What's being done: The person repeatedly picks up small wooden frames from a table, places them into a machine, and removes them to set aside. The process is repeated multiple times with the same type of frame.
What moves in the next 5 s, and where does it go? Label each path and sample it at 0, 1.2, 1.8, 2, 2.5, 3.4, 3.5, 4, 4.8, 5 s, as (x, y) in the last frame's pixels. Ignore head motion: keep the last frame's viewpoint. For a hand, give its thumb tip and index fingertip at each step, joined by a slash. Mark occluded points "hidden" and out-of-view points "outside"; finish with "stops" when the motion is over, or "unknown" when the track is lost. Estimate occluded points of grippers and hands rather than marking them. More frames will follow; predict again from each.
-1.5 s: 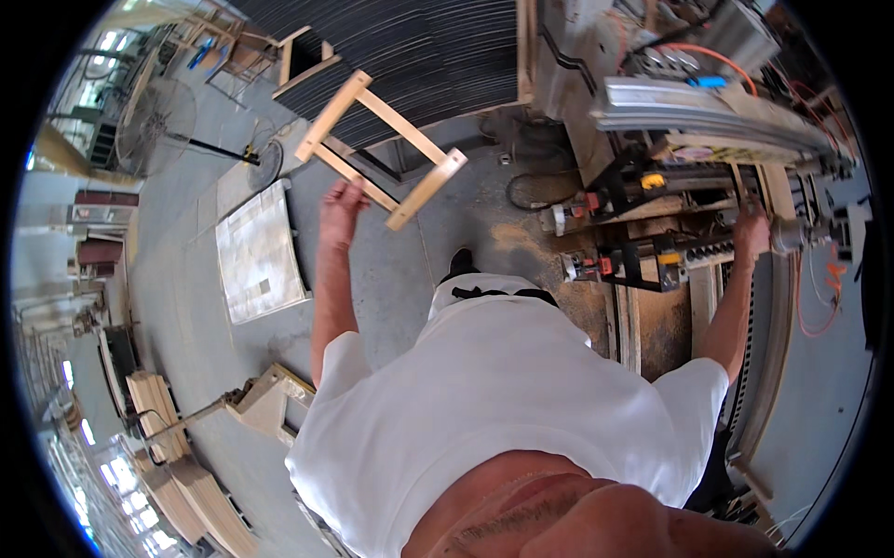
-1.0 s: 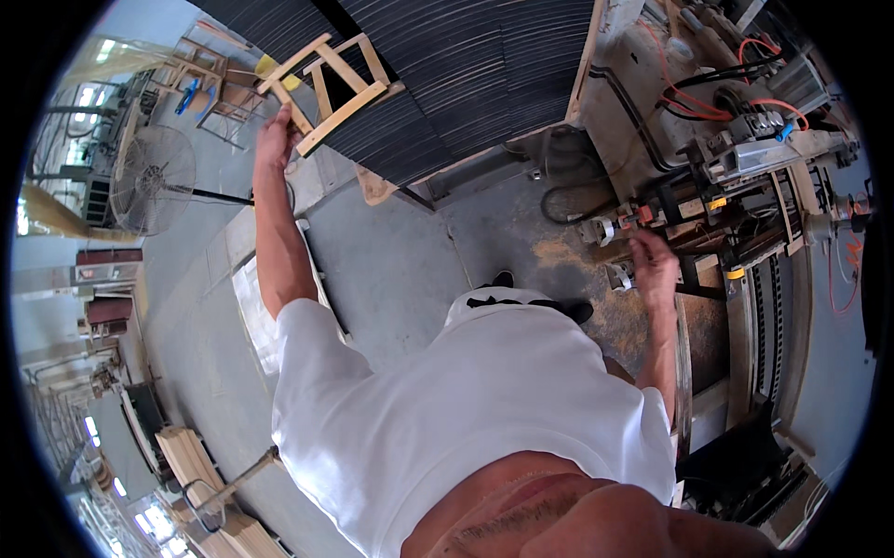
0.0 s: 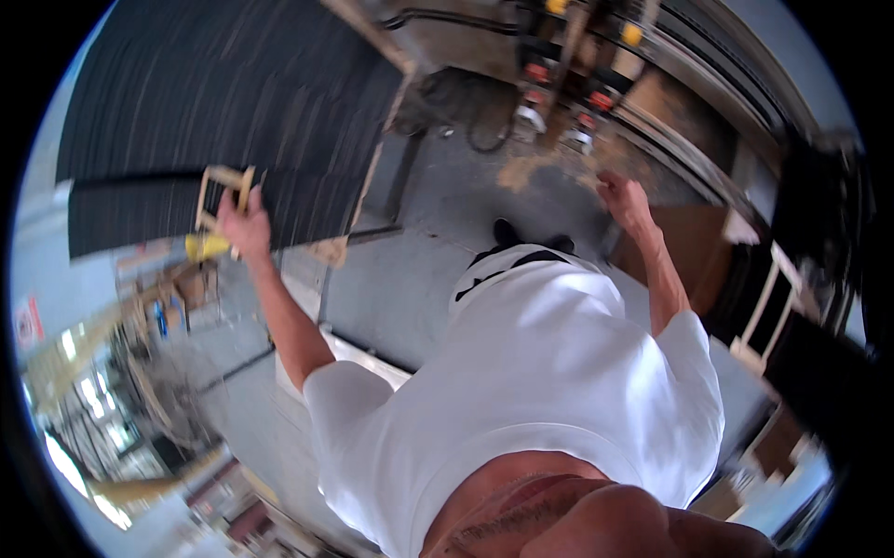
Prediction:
small wooden frame: outside outside outside (604, 8) (551, 61) (513, 111) (502, 113) (345, 199) (228, 204) (215, 203)
small wooden frame: (768, 310) (792, 284) (707, 18) outside outside outside outside outside outside outside
left hand: (255, 187)/(232, 188) outside outside (580, 31)/(586, 38) (529, 100)/(533, 104) (509, 139)/(511, 145) (502, 142)/(503, 147) (343, 236)/(349, 226) (211, 227)/(216, 226) (230, 209)/(216, 209)
right hand: (605, 189)/(604, 177) (773, 296)/(781, 294) (703, 51)/(705, 45) outside outside outside outside outside (522, 177)/(518, 165) (532, 189)/(530, 177)

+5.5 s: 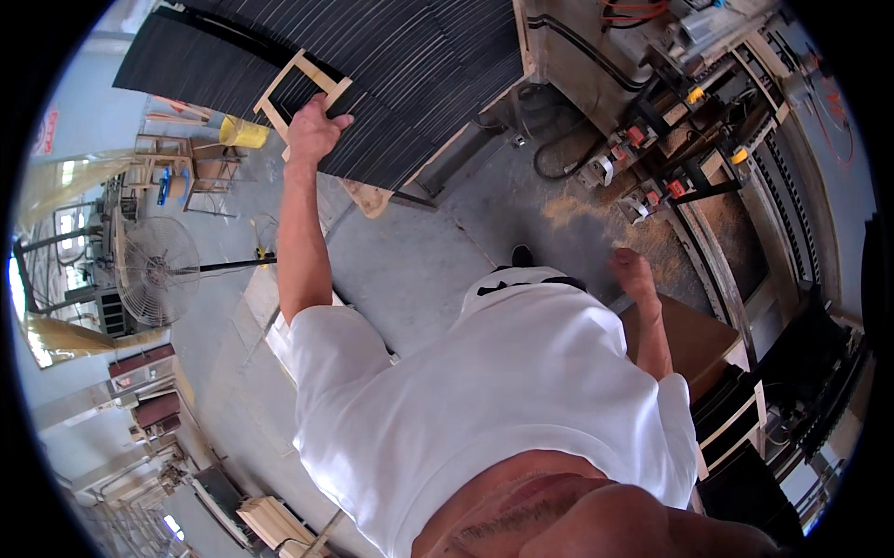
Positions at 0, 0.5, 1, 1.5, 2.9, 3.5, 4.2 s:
small wooden frame: (761, 73) (761, 73) (761, 73) (758, 78) (636, 145) (615, 149) (346, 159)
small wooden frame: (729, 425) (729, 425) (730, 426) (774, 382) (746, 70) (754, 73) (762, 79)
left hand: (351, 117)/(329, 100) (339, 104)/(307, 87) (660, 132)/(656, 121) (745, 73)/(740, 82) (612, 163)/(608, 169) (598, 174)/(595, 178) (311, 214)/(316, 200)
right hand: (612, 263)/(614, 254) (676, 302)/(683, 287) (715, 420)/(726, 421) (747, 393)/(761, 388) (747, 88)/(744, 79) (751, 88)/(746, 76) (723, 91)/(720, 78)

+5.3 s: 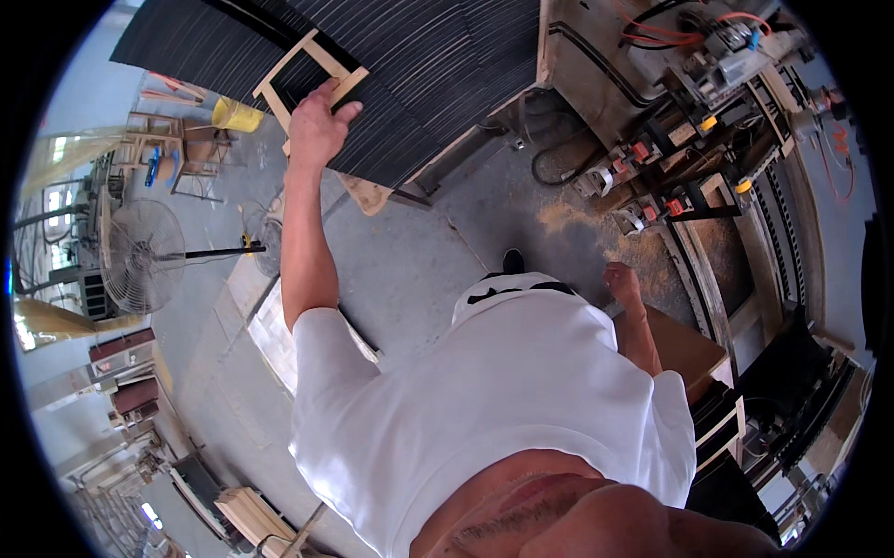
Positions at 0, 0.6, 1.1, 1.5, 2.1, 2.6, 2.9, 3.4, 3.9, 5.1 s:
small wooden frame: (775, 109) (775, 109) (775, 109) (775, 109) (754, 134) (703, 165) (672, 171) (639, 186) (632, 178) (308, 80)
small wooden frame: (719, 435) (719, 435) (713, 437) (729, 435) (804, 188) (765, 111) (768, 106) (768, 104) (773, 106) (775, 110)
left hand: (355, 103)/(337, 83) (339, 80)/(307, 66) (696, 166)/(693, 154) (747, 106)/(738, 105) (728, 133)/(727, 138) (657, 173)/(660, 179) (635, 187)/(634, 191) (615, 200)/(610, 204) (609, 195)/(604, 199) (268, 92)/(275, 95)
right hand: (607, 272)/(607, 268) (669, 315)/(674, 304) (701, 433)/(708, 435) (705, 442)/(714, 440) (788, 213)/(792, 202) (755, 128)/(752, 115) (759, 121)/(754, 108) (759, 115)/(755, 105) (760, 117)/(757, 106) (618, 252)/(621, 239)

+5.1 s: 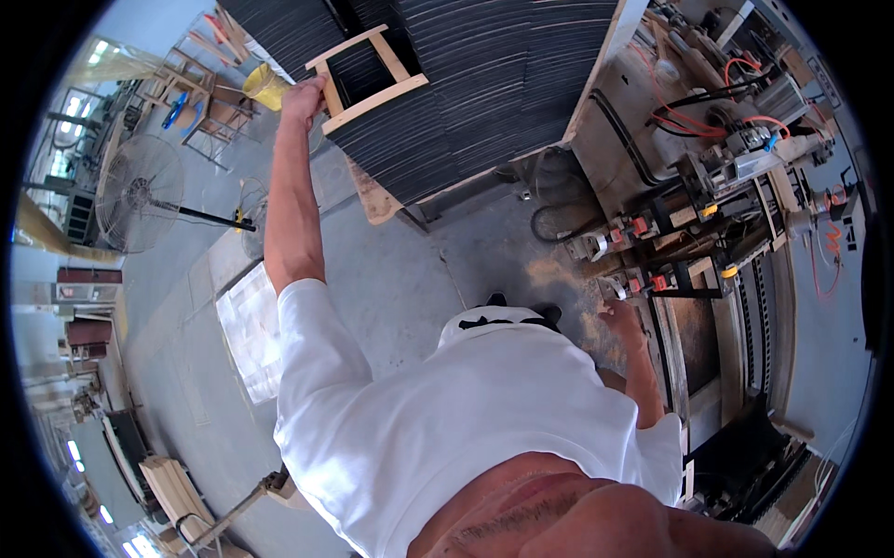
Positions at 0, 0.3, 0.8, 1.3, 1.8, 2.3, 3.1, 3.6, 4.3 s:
small wooden frame: (773, 206) (773, 206) (773, 206) (773, 206) (773, 206) (761, 207) (693, 251) (652, 247) (635, 239)
small wooden frame: (674, 492) (674, 492) (674, 492) (664, 493) (706, 482) (781, 337) (767, 203) stops
left hand: (324, 74)/(328, 80) (338, 68)/(326, 66) (588, 296)/(589, 288) (658, 297)/(658, 289) (745, 211)/(736, 209) (747, 206)/(744, 209) (660, 258)/(657, 262) (626, 258)/(624, 260) (613, 258)/(608, 257)
right hand: (600, 314)/(605, 303) (601, 333)/(606, 324) (661, 382)/(673, 373) (647, 486)/(659, 487) (681, 486)/(688, 486) (757, 358)/(765, 351) (756, 215)/(755, 202) stops

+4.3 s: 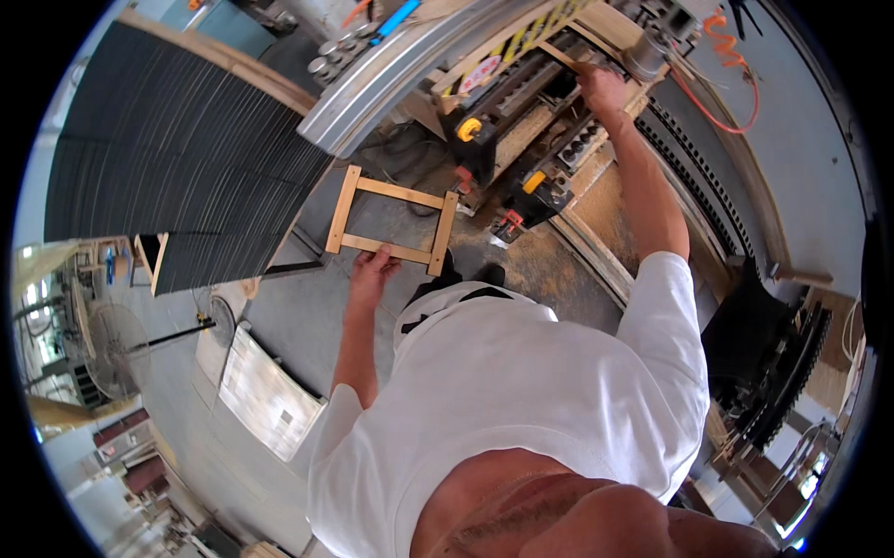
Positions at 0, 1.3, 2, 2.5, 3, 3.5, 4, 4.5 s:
small wooden frame: (391, 220) (151, 245) (147, 257) stops
small wooden frame: (587, 59) (591, 61) (591, 61) (591, 61) (591, 61) (545, 121) (465, 190) (430, 205)
small wooden frame: (585, 453) (585, 453) (585, 453) (588, 448) (634, 380) (611, 130) (578, 66) (585, 58)
left hand: (386, 247)/(390, 245) (140, 258)/(139, 258) (394, 288)/(398, 274) (471, 251)/(475, 241) (566, 74)/(566, 86) (529, 132)/(533, 139) (439, 209)/(451, 212) (410, 227)/(419, 226)
right hand: (581, 77)/(574, 64) (415, 286)/(420, 272) (556, 387)/(573, 383) (563, 454)/(573, 453) (596, 403)/(609, 399) (600, 169)/(599, 155) (578, 91)/(571, 78) (583, 81)/(577, 70)

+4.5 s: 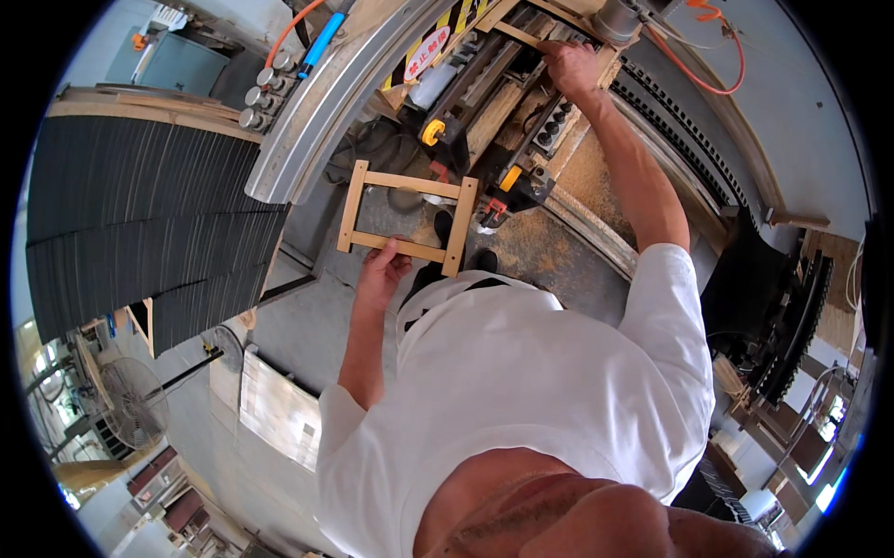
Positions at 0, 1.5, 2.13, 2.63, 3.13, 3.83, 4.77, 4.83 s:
small wooden frame: (407, 216) (141, 320) (135, 312) (134, 314) (137, 325) stops
small wooden frame: (548, 31) (540, 46) (540, 46) (540, 46) (540, 46) (561, 40) (425, 206) (424, 210)
small wooden frame: (602, 435) (602, 435) (602, 435) (602, 435) (593, 437) (626, 400) (539, 44) (540, 44)
left hand: (391, 242)/(400, 238) (133, 338)/(138, 330) (164, 316)/(155, 305) (148, 309)/(128, 299) (368, 252)/(369, 240) (536, 42)/(537, 53) (403, 234)/(410, 233) (400, 239)/(408, 238)
right hand: (549, 57)/(541, 45) (367, 256)/(362, 244) (425, 288)/(427, 279) (481, 310)/(485, 297) (596, 411)/(613, 408) (594, 414)/(607, 408) (536, 72)/(523, 56) (535, 67)/(525, 53)

